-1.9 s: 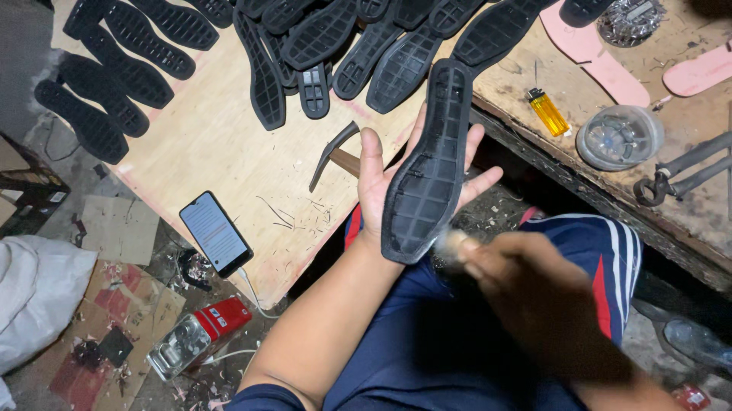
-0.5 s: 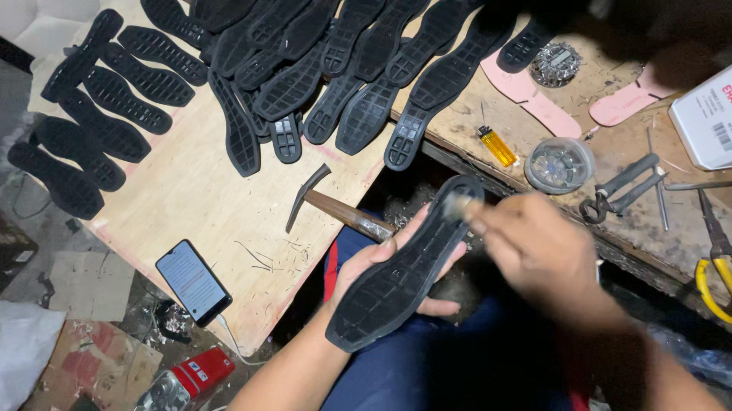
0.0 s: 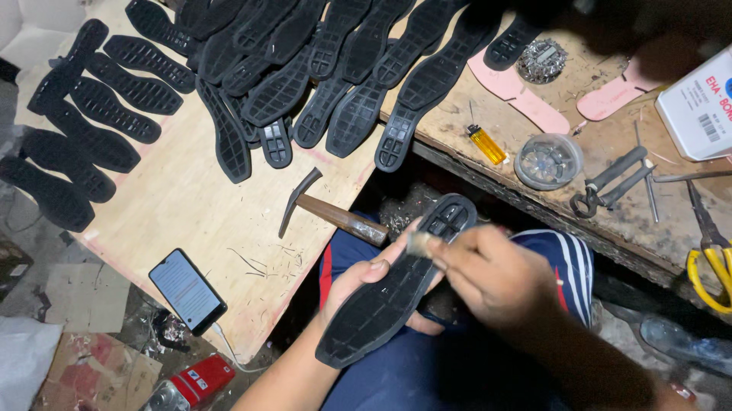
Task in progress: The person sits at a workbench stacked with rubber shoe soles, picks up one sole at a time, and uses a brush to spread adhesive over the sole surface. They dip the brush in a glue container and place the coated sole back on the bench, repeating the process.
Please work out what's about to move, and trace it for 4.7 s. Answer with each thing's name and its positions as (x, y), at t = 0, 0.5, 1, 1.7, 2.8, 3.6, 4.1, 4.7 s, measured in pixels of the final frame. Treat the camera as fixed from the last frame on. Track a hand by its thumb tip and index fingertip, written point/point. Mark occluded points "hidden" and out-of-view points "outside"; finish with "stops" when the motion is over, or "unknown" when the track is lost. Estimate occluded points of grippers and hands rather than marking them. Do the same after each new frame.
wooden-handled glue brush: (435, 248) (486, 204) (460, 245) (468, 226) (444, 246) (404, 300) (423, 256) (520, 254)
black rubber sole: (397, 282) (383, 286) (374, 283) (389, 265) (401, 217) (410, 214) (403, 238) (214, 225)
left hand: (376, 265)/(428, 220) (363, 274)/(419, 221) (350, 272)/(395, 218) (370, 248)/(417, 210) (358, 216)/(416, 172) (378, 207)/(417, 169) (352, 209)/(401, 182) (178, 209)/(177, 207)
right hand: (451, 259)/(441, 239) (488, 216)/(487, 197) (475, 256)/(468, 233) (468, 252)/(464, 230) (445, 279)/(441, 257) (419, 320)/(407, 304) (440, 272)/(438, 254) (520, 246)/(504, 240)

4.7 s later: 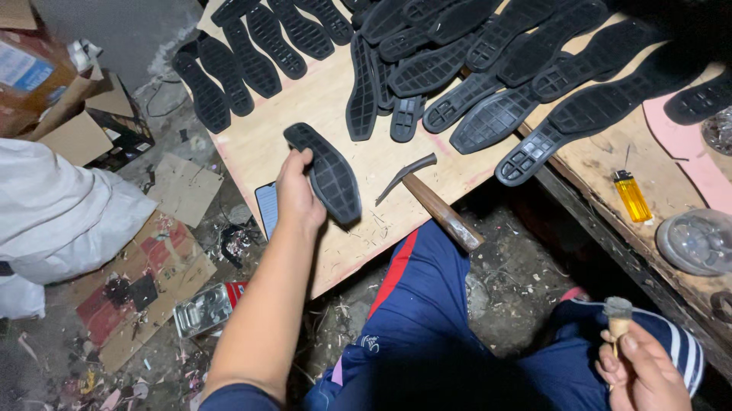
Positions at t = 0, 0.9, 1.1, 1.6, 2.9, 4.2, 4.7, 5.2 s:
wooden-handled glue brush: (619, 326) (624, 320) outside (710, 252) (549, 292) (589, 277) (559, 307) (529, 326)
black rubber sole: (325, 174) (298, 152) stops
black rubber sole: (361, 87) (364, 89) (368, 86) (325, 214) (498, 316) (498, 317) (490, 297) (506, 280)
left hand: (307, 148)/(306, 146) (384, 126)/(346, 98) (386, 114)/(359, 89) (284, 174)/(313, 161) (523, 321)/(556, 247) (501, 312)/(544, 251) (470, 306)/(524, 268) (491, 281)/(537, 251)
right hand: (623, 318)/(604, 304) (630, 325)/(627, 308) outside (709, 256)/(712, 242) (557, 304)/(569, 276) (573, 304)/(583, 277) (568, 324)/(573, 299) (546, 345)/(543, 318)

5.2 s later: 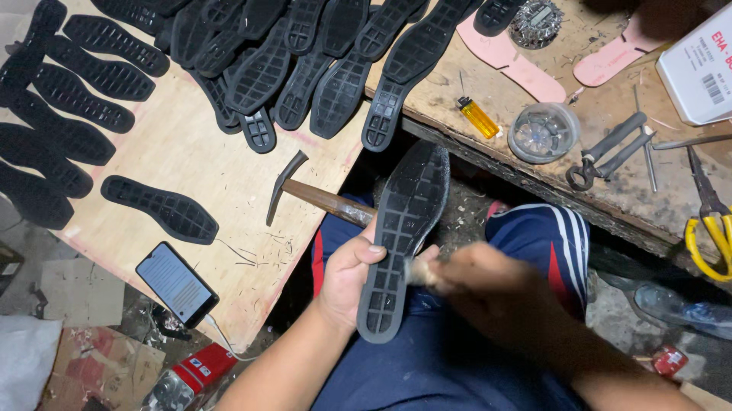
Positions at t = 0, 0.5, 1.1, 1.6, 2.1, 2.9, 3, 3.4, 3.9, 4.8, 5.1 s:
wooden-handled glue brush: (431, 274) (425, 295) (415, 286) (410, 263) (415, 280) (431, 235) (454, 193) (437, 230) (468, 202) (410, 259) (398, 257)
black rubber sole: (401, 240) (409, 214) (405, 190) (424, 205) (408, 197) (420, 243) (419, 249) (412, 241) (406, 247) (410, 199) (410, 189)
left hand: (378, 252)/(411, 202) (384, 218)/(413, 175) (386, 193)/(409, 141) (412, 202)/(436, 163) (382, 183)/(413, 140) (348, 202)/(428, 187) (351, 206)/(429, 190) (340, 205)/(416, 182) (329, 214)/(415, 191) (369, 164)/(402, 130) (370, 159)/(396, 126)
right hand: (451, 284)/(440, 260) (450, 297)/(431, 275) (440, 298)/(424, 275) (433, 287)/(414, 270) (433, 300)/(414, 285) (442, 253)/(438, 223) (452, 235)/(447, 210) (435, 248)/(431, 233) (476, 223)/(473, 201) (433, 271)/(423, 254) (416, 272)/(405, 250)

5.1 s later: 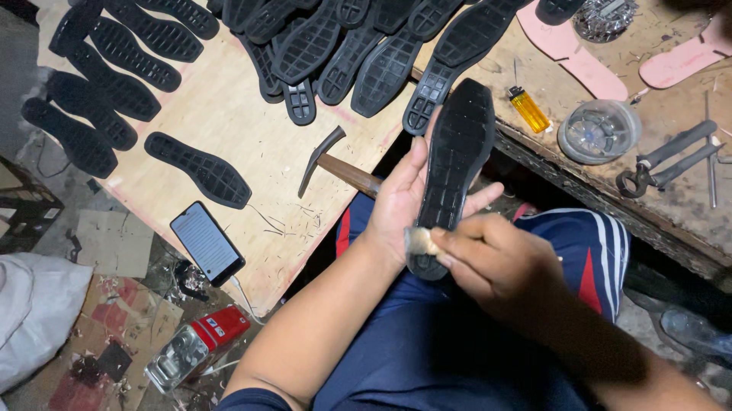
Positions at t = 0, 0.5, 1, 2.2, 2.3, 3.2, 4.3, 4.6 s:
wooden-handled glue brush: (432, 243) (456, 257) (483, 207) (532, 177) (504, 197) (509, 181) (399, 294) (414, 282)
black rubber sole: (452, 177) (416, 159) (435, 193) (417, 245) (416, 247) (419, 247) (423, 209) (401, 209)
left hand: (415, 141)/(445, 111) (371, 124)/(421, 103) (385, 155)/(447, 140) (389, 193)/(450, 180) (391, 195)/(449, 179) (395, 199)/(442, 176) (360, 156)/(439, 144) (344, 152)/(410, 141)
right hand: (449, 261)/(441, 238) (464, 278)/(456, 254) (492, 237)/(489, 214) (529, 200)/(525, 173) (527, 200)/(525, 174) (525, 195)/(530, 168) (415, 282)/(416, 268) (437, 292)/(433, 276)

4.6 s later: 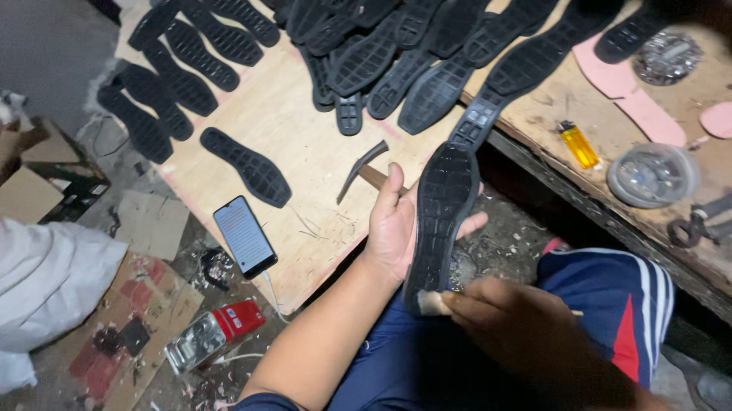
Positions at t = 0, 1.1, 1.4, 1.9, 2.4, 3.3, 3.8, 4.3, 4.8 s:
wooden-handled glue brush: (444, 303) (521, 285) (527, 289) (575, 276) (557, 278) (561, 294) (561, 299) (535, 280) (530, 278)
black rubber sole: (438, 228) (259, 135) stops
bunch of black rubber soles: (336, 99) (336, 99) (336, 99) (336, 99) (334, 96) (340, 96) (338, 95) (309, 135) (344, 200)
black rubber sole: hidden hidden hidden hidden hidden hidden hidden (286, 103) (317, 164)
left hand: (390, 167)/(456, 163) (247, 114)/(252, 124) (287, 114)/(247, 109) (359, 82)/(328, 44) (362, 112)/(313, 77) (346, 46)/(343, 55) (341, 53)/(340, 53) (306, 104)/(302, 110) (325, 203)/(322, 162)
right hand: (467, 315)/(464, 299) (536, 301)/(527, 280) (530, 303)/(527, 280) (575, 294)/(578, 268) (562, 296)/(563, 274) (544, 292)/(538, 268) (539, 296)/(534, 274) (538, 288)/(537, 271) (536, 295)/(535, 272)

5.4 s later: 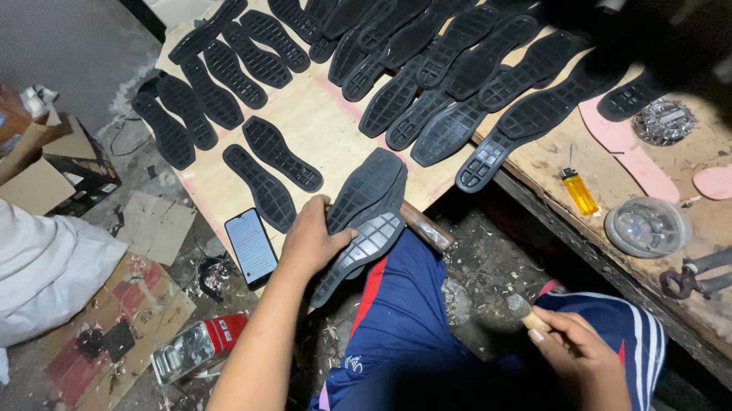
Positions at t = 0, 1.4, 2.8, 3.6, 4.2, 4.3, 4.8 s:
wooden-handled glue brush: (533, 321) (671, 225) (538, 293) (664, 231) (588, 276) (548, 301) (583, 279)
black rubber sole: (352, 205) (414, 315) (450, 321) (448, 305) (467, 296) (471, 298) (472, 301)
left hand: (353, 234)/(326, 205) (407, 300)/(450, 260) (436, 308)/(491, 256) (426, 290)/(483, 265) (430, 290)/(505, 251) (434, 291)/(508, 251) (430, 294)/(513, 260)
right hand: (536, 338)/(538, 313) (674, 235)/(678, 220) (548, 312)/(551, 293) (673, 244)/(664, 229) (599, 292)/(598, 272) (562, 314)/(561, 290) (584, 298)/(592, 275)

